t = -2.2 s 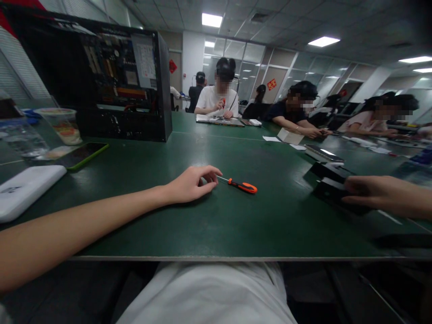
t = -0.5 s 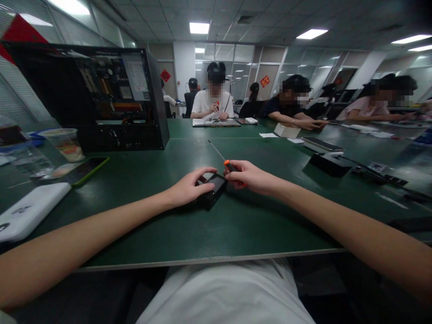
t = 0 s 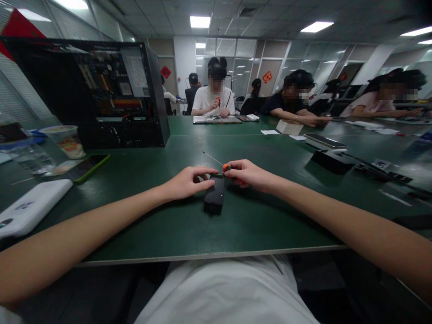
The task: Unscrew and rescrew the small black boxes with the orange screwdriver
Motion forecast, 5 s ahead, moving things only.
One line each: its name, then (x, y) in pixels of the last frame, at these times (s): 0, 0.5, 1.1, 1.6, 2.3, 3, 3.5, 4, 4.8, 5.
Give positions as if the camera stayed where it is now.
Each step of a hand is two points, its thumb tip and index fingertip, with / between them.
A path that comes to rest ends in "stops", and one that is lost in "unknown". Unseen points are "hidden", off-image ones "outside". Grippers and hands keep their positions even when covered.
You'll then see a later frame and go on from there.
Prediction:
orange and black screwdriver: (228, 169) (229, 169) (228, 170) (228, 170) (252, 148) (258, 161) (260, 165) (262, 168) (249, 164) (245, 163)
small black box with green circuit board: (214, 195) (215, 196) (218, 196) (223, 200) stops
flat black box lid: (215, 191) (216, 191) (218, 191) (223, 196) stops
left hand: (215, 183)/(219, 173) (214, 185)/(220, 173) (216, 200)/(221, 172) (212, 203)/(224, 178) (215, 200)/(225, 178) (216, 203)/(226, 178) (216, 208)/(225, 178) (224, 227)/(228, 177) stops
right hand: (223, 177)/(224, 174) (221, 177)/(224, 176) (222, 177)/(222, 175) (220, 179)/(220, 177) (256, 129)/(253, 126) (266, 136)/(257, 133) (267, 140)/(260, 134) (268, 151)/(261, 135) (252, 154)/(257, 126) (251, 154)/(252, 129)

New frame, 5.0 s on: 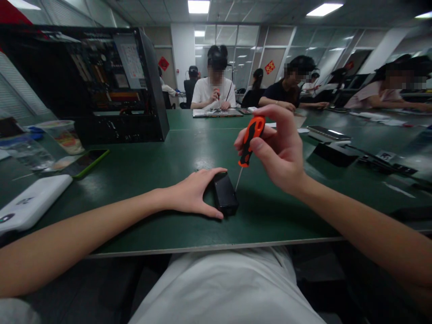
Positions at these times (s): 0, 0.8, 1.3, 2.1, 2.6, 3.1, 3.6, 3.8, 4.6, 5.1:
orange and black screwdriver: (246, 156) (245, 153) (247, 151) (247, 150) (244, 143) (238, 151) (236, 152) (231, 149) (228, 139) (227, 141)
left hand: (224, 221)/(228, 171) (223, 222)/(228, 172) (223, 222)/(227, 171) (223, 221)/(227, 171) (223, 222)/(227, 172) (224, 222)/(228, 173) (225, 222)/(227, 172) (226, 222)/(227, 172) (224, 216)/(227, 169) (223, 199)/(224, 173)
right hand: (252, 146)/(253, 119) (241, 158)/(246, 116) (236, 165)/(250, 114) (242, 160)/(251, 109) (242, 150)/(258, 107) (236, 159)/(250, 119) (232, 159)/(243, 123) (221, 147)/(226, 134) (226, 150)/(215, 153) (234, 176)/(234, 182)

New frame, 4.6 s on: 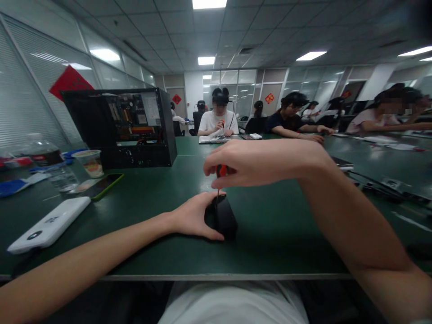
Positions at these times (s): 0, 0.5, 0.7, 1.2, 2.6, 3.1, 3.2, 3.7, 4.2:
orange and black screwdriver: (221, 171) (221, 172) (220, 173) (220, 174) hidden hidden hidden (248, 176) (262, 206)
small black box with green circuit board: (224, 218) (222, 212) (222, 210) (220, 205) (216, 213) (216, 213) (217, 212) stops
flat black box lid: (225, 213) (223, 208) (223, 206) (222, 201) (217, 208) (216, 208) (217, 207) stops
left hand: (223, 242)/(227, 194) (222, 224)/(223, 198) (223, 224)/(222, 192) (224, 223)/(220, 187) (208, 220)/(214, 207) (224, 218)/(225, 206) (224, 218)/(225, 205) (226, 218)/(226, 205) (225, 215)/(224, 203)
right hand: (219, 180)/(212, 182) (225, 202)/(226, 208) (225, 196)/(223, 202) (220, 178)/(223, 184) unknown

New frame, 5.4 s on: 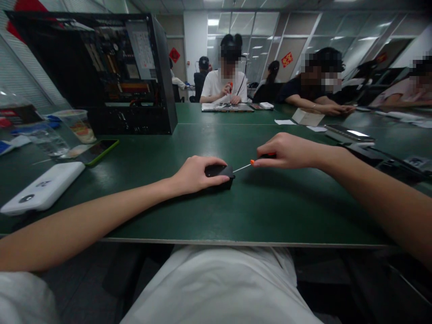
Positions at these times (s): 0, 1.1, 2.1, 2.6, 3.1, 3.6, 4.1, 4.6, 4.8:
orange and black screwdriver: (260, 160) (262, 159) (255, 169) (251, 167) (248, 166) (245, 166) (242, 168) (250, 163) (248, 164)
small black box with green circuit board: (219, 176) (219, 179) (222, 187) (222, 186) (220, 187) (225, 184) (227, 180) stops
flat black box lid: (219, 172) (220, 174) (222, 184) (223, 182) (221, 182) (226, 178) (228, 175) stops
left hand: (229, 180)/(227, 168) (228, 183)/(229, 172) (227, 198)/(228, 181) (230, 198)/(227, 180) (209, 191)/(217, 175) (212, 186)/(216, 172) (217, 182)/(217, 171) stops
right hand: (253, 167)/(267, 165) (255, 167)/(272, 164) (247, 176)/(262, 174) (243, 177)/(257, 169) (241, 174)/(249, 171) (241, 172)/(239, 168) (239, 172)/(234, 169) (245, 171)/(248, 168) (241, 172)/(248, 169)

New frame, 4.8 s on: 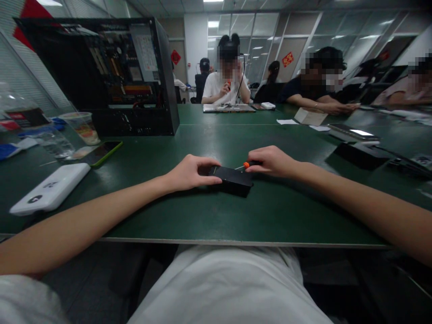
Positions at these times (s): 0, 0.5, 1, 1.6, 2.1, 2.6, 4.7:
flat black box lid: (234, 176) (235, 177) (232, 167) (230, 165) (228, 167) (225, 167) (227, 179)
left hand: (223, 183)/(223, 171) (222, 182)/(225, 171) (222, 171)/(222, 163) (222, 163)/(222, 163) (214, 164)/(217, 162) (212, 165)/(214, 164) (216, 178)/(218, 173)
right hand: (245, 171)/(251, 168) (243, 173)/(250, 171) (253, 165)/(258, 163) (241, 163)/(238, 165) (237, 169)/(232, 169) (235, 172)/(229, 163) unknown

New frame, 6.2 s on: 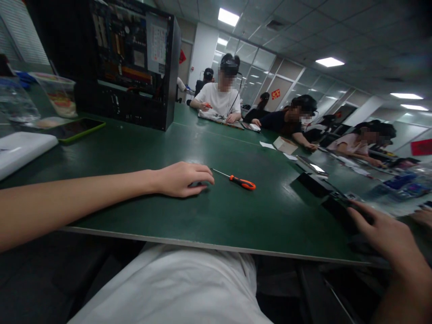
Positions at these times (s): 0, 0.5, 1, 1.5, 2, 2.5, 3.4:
flat black box lid: (351, 205) (341, 202) (341, 200) (339, 202) (339, 197) (338, 192) (331, 190)
right hand: (348, 210)/(350, 204) (337, 203)/(341, 199) (344, 205)/(342, 202) (337, 208)/(339, 202) (342, 204)/(341, 202) (340, 194)/(341, 199) (342, 195)/(335, 196)

